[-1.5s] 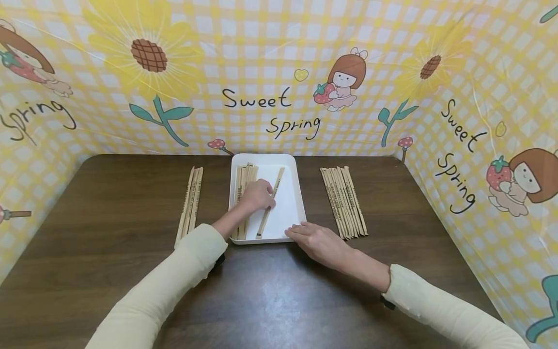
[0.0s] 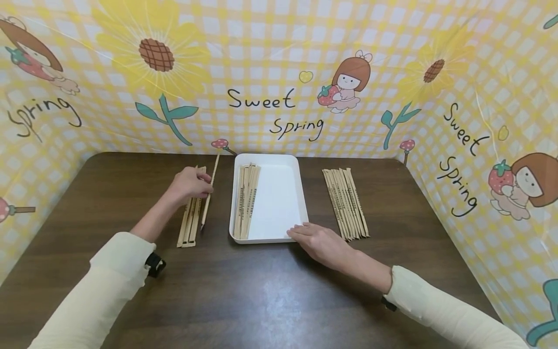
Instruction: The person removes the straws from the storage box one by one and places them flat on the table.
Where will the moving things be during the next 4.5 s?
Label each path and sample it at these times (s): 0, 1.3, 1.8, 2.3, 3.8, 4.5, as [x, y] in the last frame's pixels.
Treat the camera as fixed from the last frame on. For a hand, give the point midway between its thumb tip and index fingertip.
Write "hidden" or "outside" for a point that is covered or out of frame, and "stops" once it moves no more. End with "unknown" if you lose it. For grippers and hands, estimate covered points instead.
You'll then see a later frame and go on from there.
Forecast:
paper-wrapped straw: [210, 194] [185, 203] stops
left hand: [204, 186] [181, 198] [189, 188] [219, 182] [242, 199] [242, 199]

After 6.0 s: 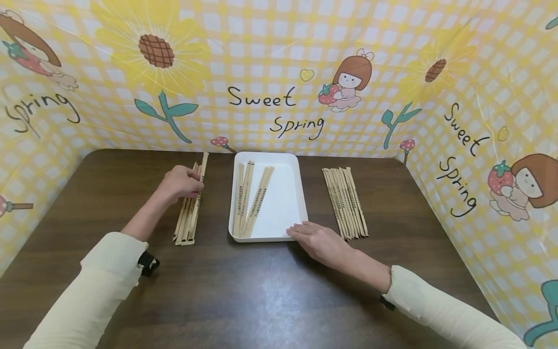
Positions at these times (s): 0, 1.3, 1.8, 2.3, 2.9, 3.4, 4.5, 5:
paper-wrapped straw: [199, 193] [181, 201] stops
left hand: [194, 183] [179, 192] [177, 192] [190, 182] [225, 178] [243, 183] [245, 197] [244, 196]

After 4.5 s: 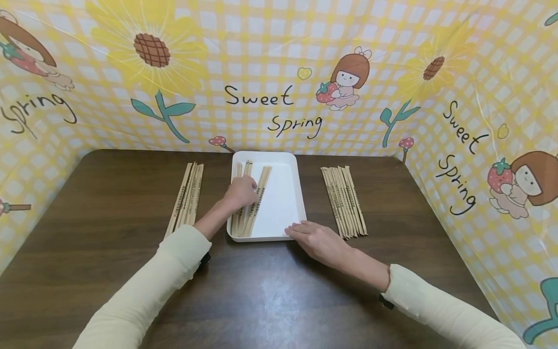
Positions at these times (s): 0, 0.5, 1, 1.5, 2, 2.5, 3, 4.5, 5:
paper-wrapped straw: [255, 202] [254, 201] [251, 197] [237, 194] [214, 197] [185, 197] [171, 201] hidden [170, 203]
left hand: [243, 197] [242, 196] [240, 192] [227, 189] [208, 186] [183, 187] [170, 191] unknown

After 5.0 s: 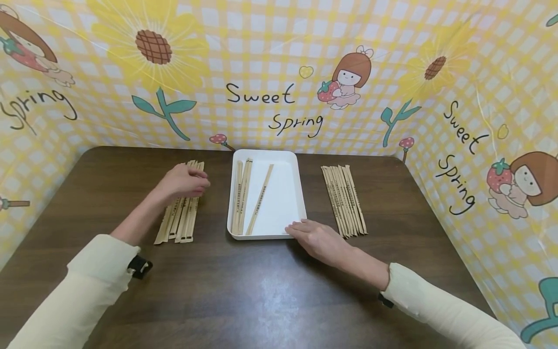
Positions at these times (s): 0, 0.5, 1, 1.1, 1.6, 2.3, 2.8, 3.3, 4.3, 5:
paper-wrapped straw: [260, 200] [260, 200] [260, 200] [260, 200] [260, 199] [258, 197] [241, 189] [213, 188] [170, 196] [169, 199]
left hand: [201, 180] [235, 180] [250, 189] [251, 191] [253, 200] [251, 195] [233, 181] [207, 181] [167, 187] [164, 192]

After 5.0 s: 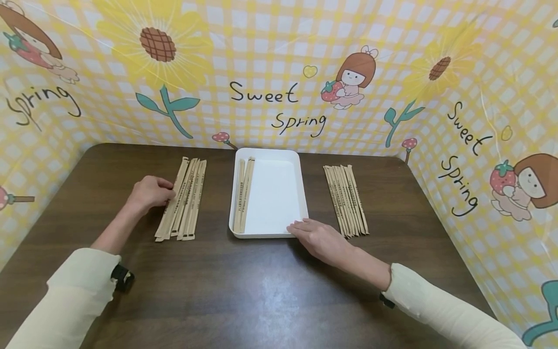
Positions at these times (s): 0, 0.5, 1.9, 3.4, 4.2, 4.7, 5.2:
paper-wrapped straw: [246, 195] [246, 195] [246, 195] [255, 198] [256, 199] [248, 194] [223, 188]
left hand: [167, 189] [167, 186] [241, 182] [244, 191] [243, 194] [237, 187] [214, 185]

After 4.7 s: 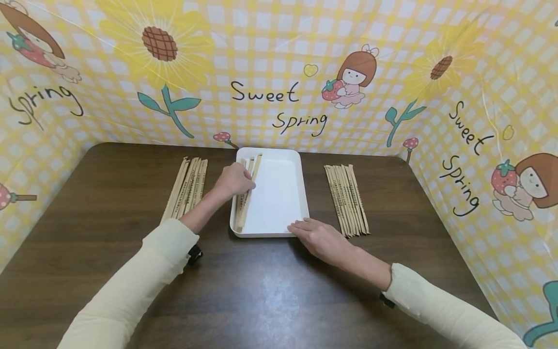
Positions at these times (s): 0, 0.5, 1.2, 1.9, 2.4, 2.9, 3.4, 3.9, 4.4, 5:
paper-wrapped straw: [249, 193] [224, 187] [187, 192] [167, 196] stops
left hand: [238, 186] [215, 185] [183, 187] [164, 188] [162, 189] [167, 185] [203, 178] [230, 174] [237, 183] [241, 186]

